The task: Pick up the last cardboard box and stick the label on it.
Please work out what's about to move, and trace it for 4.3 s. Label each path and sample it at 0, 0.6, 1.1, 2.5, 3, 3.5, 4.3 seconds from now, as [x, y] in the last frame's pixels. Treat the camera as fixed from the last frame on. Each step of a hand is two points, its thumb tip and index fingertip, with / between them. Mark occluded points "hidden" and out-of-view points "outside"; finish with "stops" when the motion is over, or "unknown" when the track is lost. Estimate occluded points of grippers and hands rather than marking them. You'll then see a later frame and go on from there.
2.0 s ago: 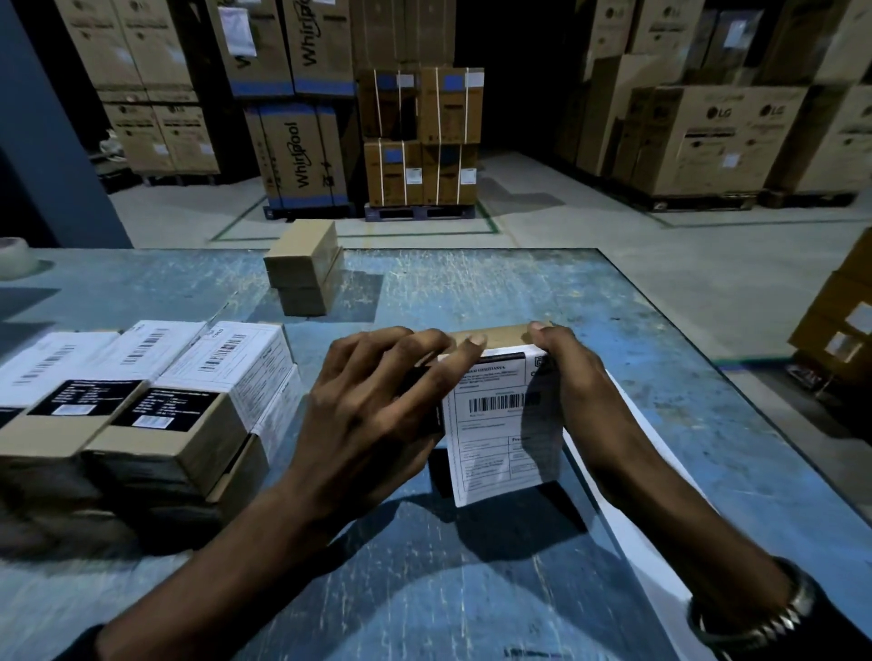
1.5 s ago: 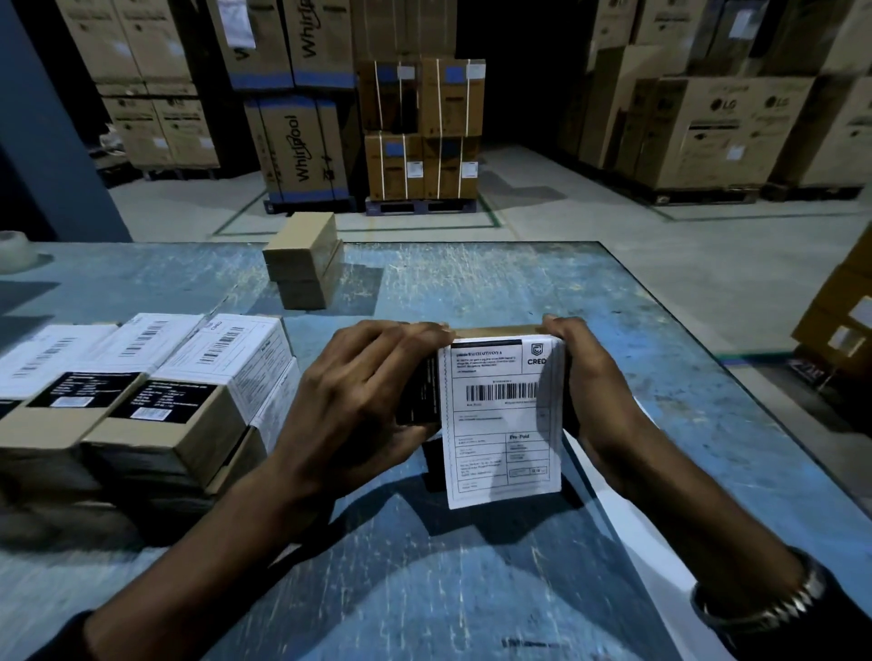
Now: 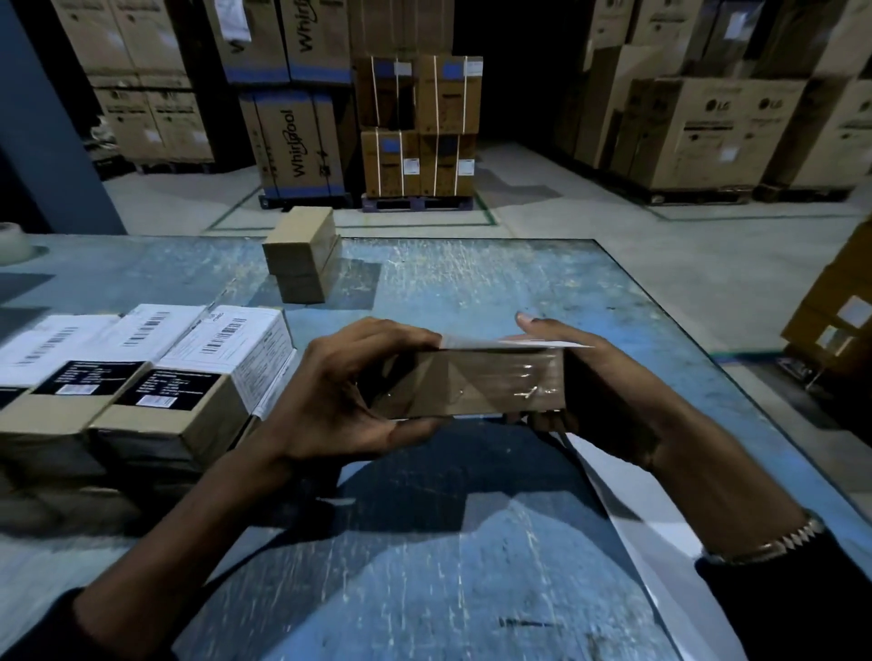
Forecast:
small cardboard box with white shipping label: [466, 382] [462, 390] [452, 411] [457, 427] [449, 420] [455, 409] [457, 422]
left hand: [439, 410]/[434, 338] [430, 404]/[428, 349] [430, 415]/[426, 390] [443, 451]/[458, 361] [426, 420]/[435, 372] [435, 403]/[438, 363] [427, 445]/[448, 367]
right hand: [520, 323]/[497, 355] [531, 419]/[501, 342] [501, 408]/[487, 353] [495, 441]/[474, 369] [504, 442]/[477, 366] [500, 443]/[486, 362] [495, 423]/[483, 369]

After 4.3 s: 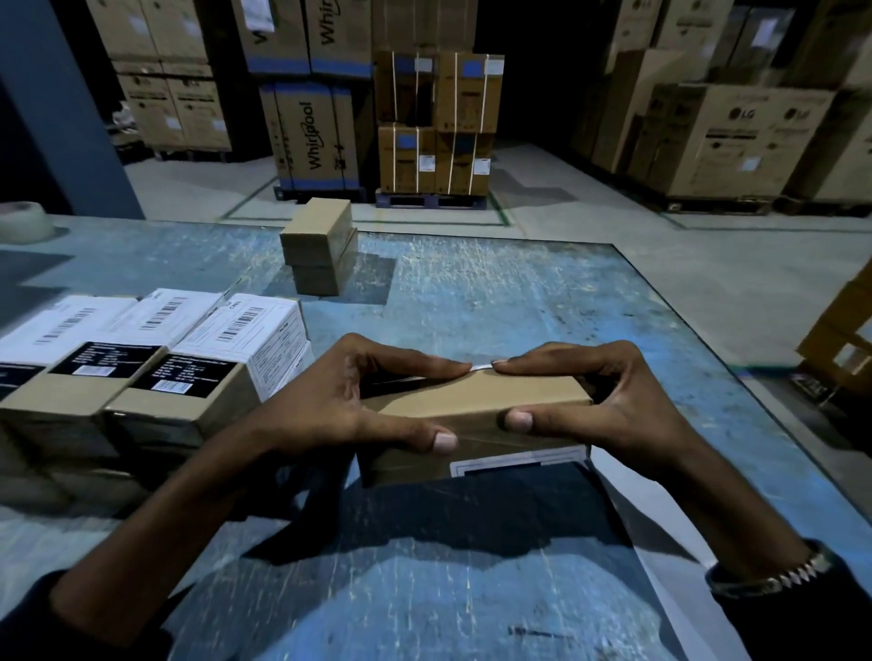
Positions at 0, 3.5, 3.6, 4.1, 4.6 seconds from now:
small cardboard box with white shipping label: [474, 423] [476, 385] [471, 390] [467, 391] [466, 419]
left hand: [443, 444]/[467, 366] [461, 367]/[463, 339] [467, 389]/[465, 343] [474, 436]/[451, 342] [463, 448]/[464, 356]
right hand: [513, 426]/[502, 370] [571, 312]/[518, 343] [571, 332]/[519, 346] [494, 376]/[499, 357] [481, 392]/[469, 384]

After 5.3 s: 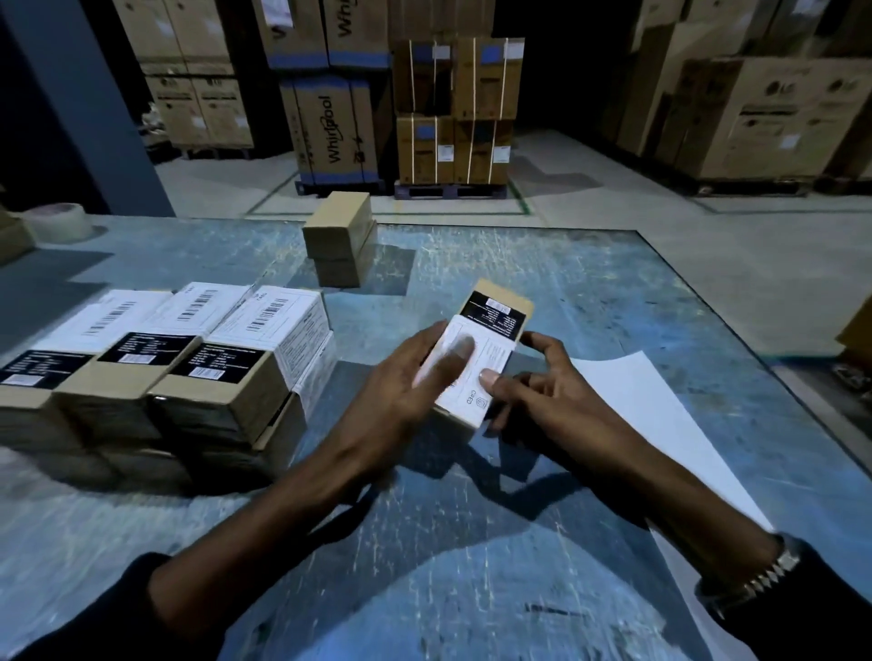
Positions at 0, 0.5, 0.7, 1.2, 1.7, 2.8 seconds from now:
small cardboard box with white shipping label: [477, 352] [435, 406] [408, 416] [343, 406] [419, 419] [362, 397]
left hand: [478, 343]/[492, 327] [466, 502]/[418, 397] [418, 490]/[381, 430] [388, 483]/[351, 452] [373, 477]/[373, 455] [394, 459]/[393, 424]
right hand: [487, 370]/[512, 330] [476, 410]/[480, 392] [452, 442]/[452, 420] [409, 487]/[395, 418] [490, 382]/[464, 348] [451, 421]/[442, 400]

